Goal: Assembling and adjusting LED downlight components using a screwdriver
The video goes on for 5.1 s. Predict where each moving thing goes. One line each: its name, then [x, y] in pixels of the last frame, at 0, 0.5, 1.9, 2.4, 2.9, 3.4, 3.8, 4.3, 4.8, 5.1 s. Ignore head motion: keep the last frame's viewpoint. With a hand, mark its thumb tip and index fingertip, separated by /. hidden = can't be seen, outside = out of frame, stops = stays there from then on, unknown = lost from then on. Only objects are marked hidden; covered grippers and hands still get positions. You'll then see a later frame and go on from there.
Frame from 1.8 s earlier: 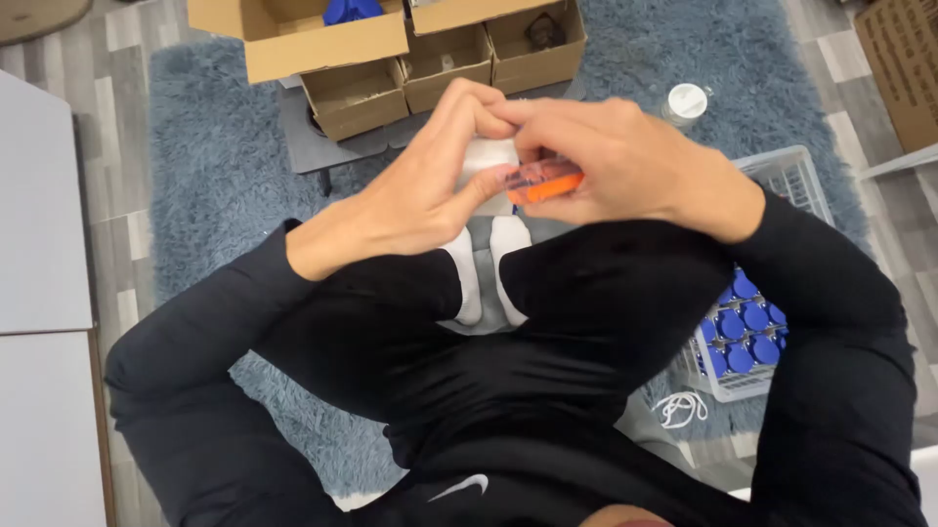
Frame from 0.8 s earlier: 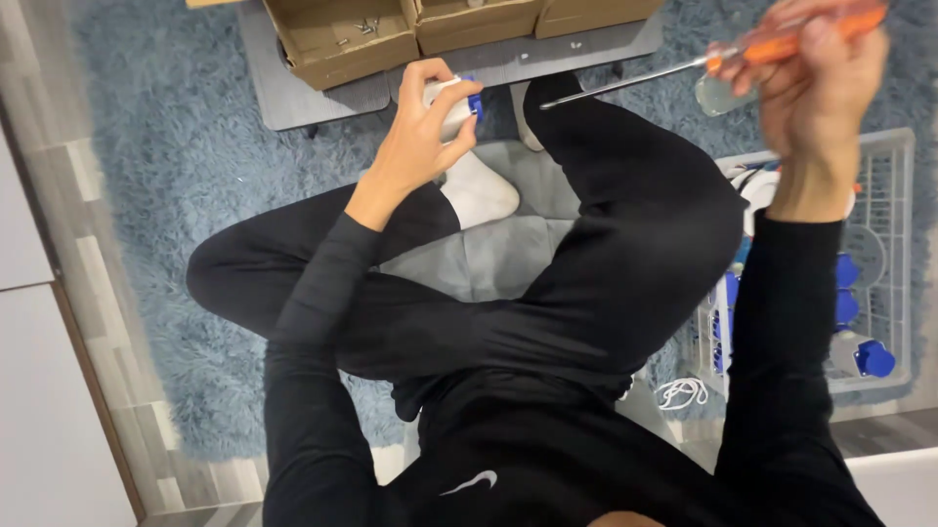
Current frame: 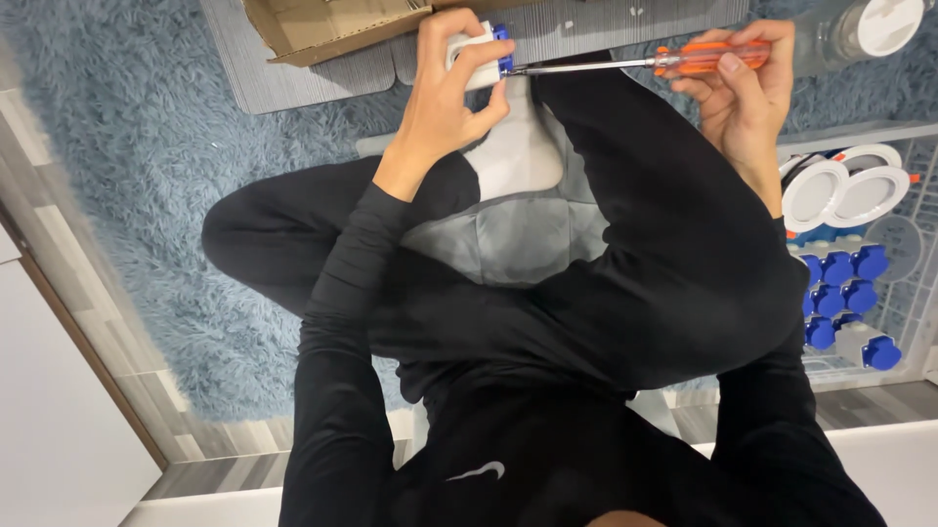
orange-handled screwdriver: [651, 62] [652, 57] [651, 62] [660, 69] [665, 62] [658, 44] [672, 44] [652, 59] stops
left hand: [499, 77]/[507, 46] [498, 76]/[507, 47] [501, 75]/[510, 53] [509, 70]/[514, 53] [476, 28]/[473, 19] [504, 85]/[478, 21] [485, 81]/[502, 25] [482, 81]/[506, 47] [520, 76]/[509, 44] [515, 74]/[510, 48]
right hand: [722, 50]/[738, 42] [723, 47]/[742, 36] [699, 49]/[693, 42] [702, 76]/[705, 55] [719, 66]/[718, 43] [731, 40]/[725, 29] [747, 33]/[742, 31] [720, 45]/[716, 41] [716, 45]/[711, 47] [716, 42]/[704, 52]

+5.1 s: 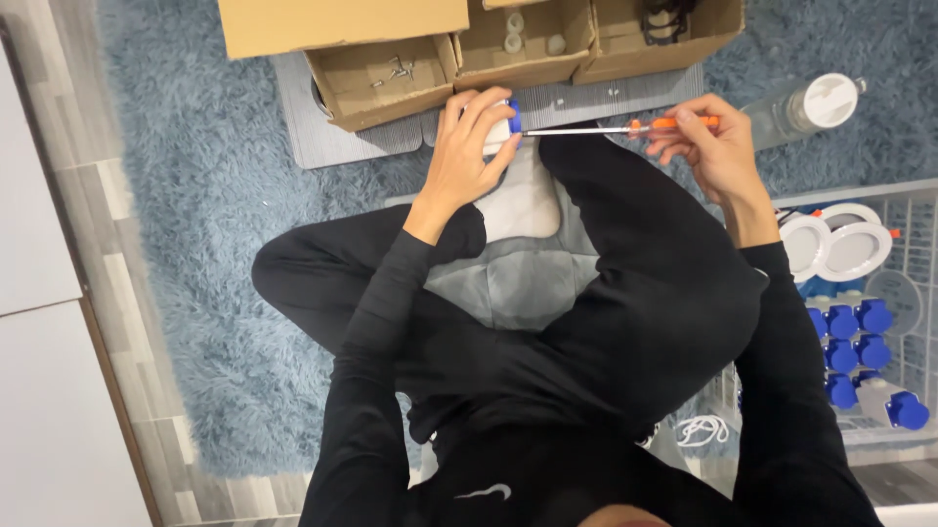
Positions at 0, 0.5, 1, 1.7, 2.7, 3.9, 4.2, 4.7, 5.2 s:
right hand: [677, 111]/[669, 119] [669, 124]/[664, 121] [676, 122]/[668, 114] [650, 145]/[658, 128] [664, 125]/[668, 106] [664, 127]/[672, 104] [678, 107]/[667, 109] stops

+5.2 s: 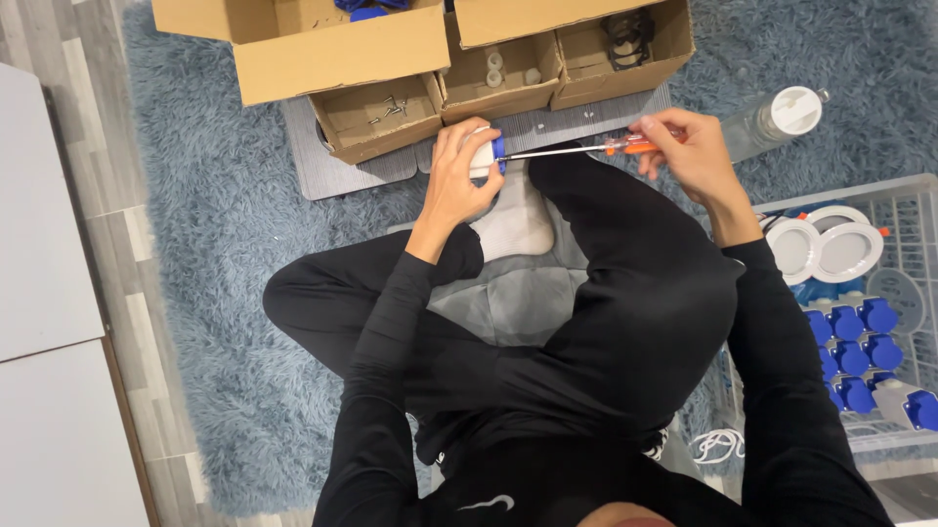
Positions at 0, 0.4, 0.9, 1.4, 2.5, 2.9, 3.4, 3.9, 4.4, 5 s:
orange-handled screwdriver: [602, 148] [604, 149] [605, 150] [605, 150] [632, 139] [760, 149] [839, 221] [701, 127] [616, 151] [611, 143]
left hand: [498, 165]/[499, 134] [499, 167]/[500, 135] [500, 165]/[500, 135] [501, 166]/[501, 136] [389, 102]/[389, 111] [586, 240]/[581, 200] [551, 302]/[530, 310] [517, 293]/[512, 291] [491, 167]/[468, 118] [485, 158]/[480, 131]
right hand: [646, 119]/[634, 123] [645, 125]/[635, 132] [644, 127]/[635, 133] [643, 130]/[635, 137] [680, 139]/[672, 130] [842, 180]/[832, 142] [888, 236]/[866, 200] [794, 120]/[791, 93] [676, 141]/[665, 137] [669, 133]/[661, 130]

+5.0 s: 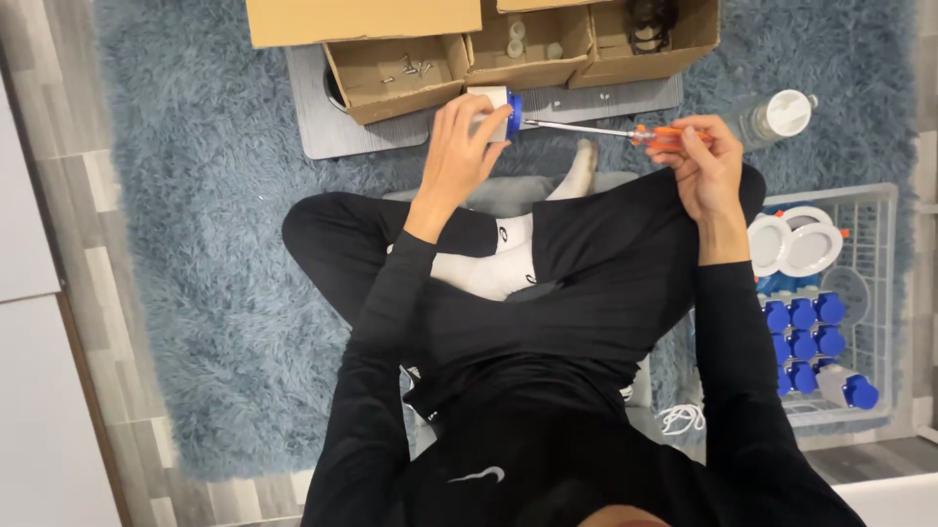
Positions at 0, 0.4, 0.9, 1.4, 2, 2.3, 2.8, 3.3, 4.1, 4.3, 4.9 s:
orange-handled screwdriver: [627, 133] [619, 137] [608, 140] [607, 134] [599, 141] [607, 139] [610, 140] [612, 139] [623, 135] stops
left hand: [503, 137]/[506, 110] [509, 135]/[501, 124] [508, 135]/[511, 120] [505, 132]/[514, 118] [507, 140]/[517, 124] [506, 142]/[516, 126] [512, 141]/[517, 126] [515, 137]/[520, 127] [522, 129]/[526, 119] [526, 126]/[537, 119] [469, 79]/[457, 75]
right hand: [685, 129]/[677, 126] [674, 129]/[667, 129] [659, 131]/[655, 130] [659, 121]/[652, 125] [659, 122]/[635, 116] [641, 136]/[648, 119] [650, 129]/[640, 128] [648, 141]/[647, 129] [667, 134]/[658, 128] stops

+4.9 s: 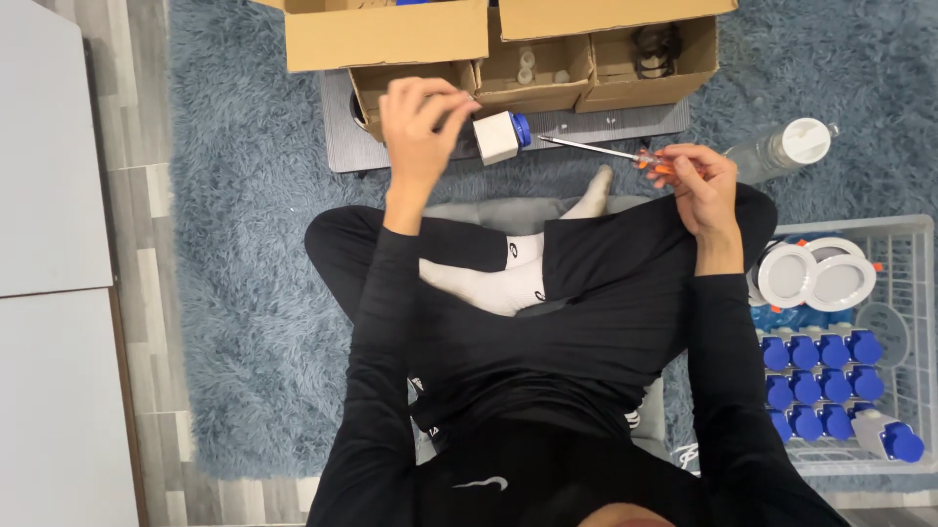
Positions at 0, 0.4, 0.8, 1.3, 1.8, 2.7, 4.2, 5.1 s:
left hand: [476, 102]/[465, 98] [513, 140]/[500, 119] [519, 156]/[512, 108] [527, 161]/[522, 148] [523, 155]/[524, 143] [524, 159]/[530, 148] [522, 162]/[527, 152] [526, 154]/[529, 142]
right hand: [675, 157]/[665, 152] [671, 167]/[664, 150] [690, 158]/[685, 153] [675, 158]/[671, 158] [670, 158]/[668, 159] [651, 165]/[651, 151] [660, 152]/[643, 156] [656, 158]/[653, 160]

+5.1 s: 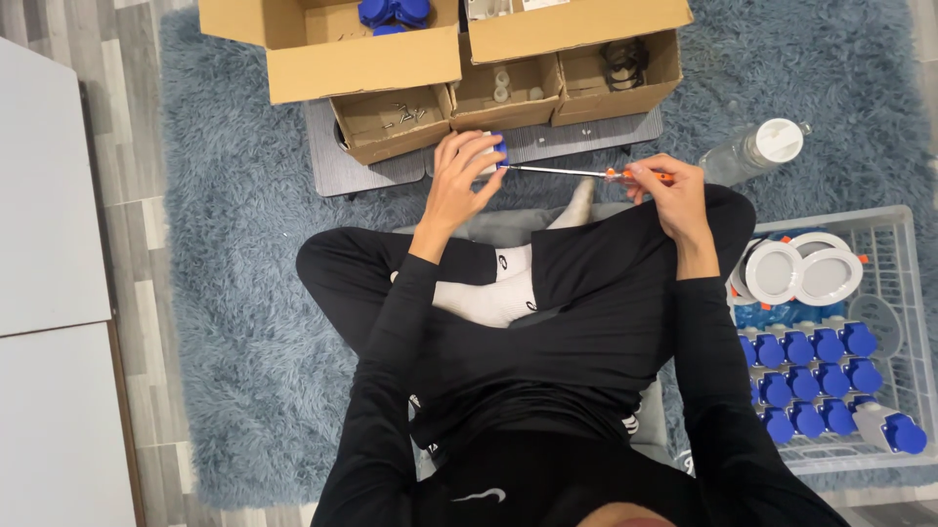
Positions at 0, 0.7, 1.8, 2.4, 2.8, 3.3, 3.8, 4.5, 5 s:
orange-handled screwdriver: [598, 174] [589, 190] [555, 252] [612, 248] [576, 246] [612, 210] [608, 170] [610, 353] [693, 406]
blue socket cap with black insert: [500, 152] [500, 147] [491, 152] [510, 214] [528, 249] [478, 238] [439, 263] [448, 310] [438, 391]
left hand: [504, 168]/[505, 156] [411, 105]/[408, 109] [498, 179]/[501, 140] [536, 233]/[515, 201] [545, 275]/[524, 239] [505, 252]/[468, 229] [444, 271]/[438, 249] [431, 307]/[452, 272] [412, 384]/[445, 343]
right hand: [631, 165]/[628, 166] [617, 180]/[613, 180] [571, 254]/[563, 242] [619, 179]/[602, 168] [545, 239]/[535, 225] [589, 190]/[581, 181] [572, 170]/[572, 145] [590, 353]/[582, 330] [718, 428]/[707, 408]

